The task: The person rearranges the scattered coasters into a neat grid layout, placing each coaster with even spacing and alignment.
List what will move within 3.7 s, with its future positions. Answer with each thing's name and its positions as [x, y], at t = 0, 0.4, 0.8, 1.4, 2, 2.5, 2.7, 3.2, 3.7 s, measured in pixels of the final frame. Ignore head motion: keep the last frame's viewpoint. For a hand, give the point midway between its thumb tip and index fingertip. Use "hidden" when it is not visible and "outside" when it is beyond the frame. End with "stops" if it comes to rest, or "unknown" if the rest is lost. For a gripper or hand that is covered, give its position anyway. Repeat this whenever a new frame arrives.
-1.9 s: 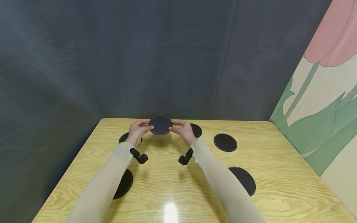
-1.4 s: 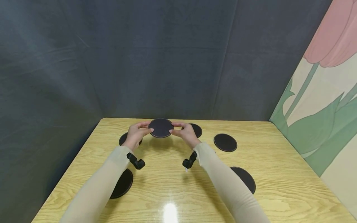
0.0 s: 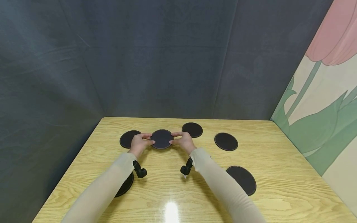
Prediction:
left hand: [158, 138] [158, 140] [158, 141] [159, 141] [159, 142] [159, 142] [159, 142] [158, 140] [162, 132]
right hand: [174, 138] [174, 140] [174, 141] [175, 141] [174, 141] [174, 141] [174, 141] [175, 140] [177, 132]

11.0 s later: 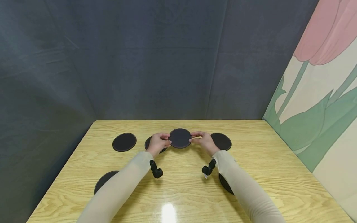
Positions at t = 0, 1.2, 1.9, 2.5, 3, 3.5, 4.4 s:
left hand: [175, 139] [176, 143] [176, 144] [176, 144] [176, 144] [176, 143] [192, 132]
right hand: [194, 137] [194, 142] [193, 143] [193, 143] [193, 143] [193, 142] [212, 130]

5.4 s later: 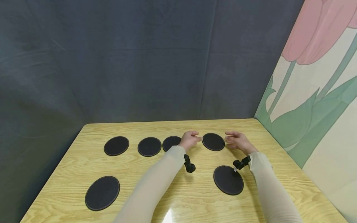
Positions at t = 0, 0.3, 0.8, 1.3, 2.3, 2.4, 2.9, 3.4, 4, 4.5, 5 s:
round black coaster: [214, 142] [214, 142] [214, 142] [213, 142] [213, 141] [212, 141] [209, 138] [201, 137] [198, 139] [196, 142] [197, 142]
left hand: [205, 136] [206, 138] [208, 139] [210, 139] [209, 138] [209, 138] [203, 135] [196, 136] [192, 138] [191, 140] [192, 141]
right hand: [230, 135] [230, 137] [228, 138] [227, 139] [226, 139] [226, 139] [222, 137] [216, 136] [212, 138] [210, 140] [212, 141]

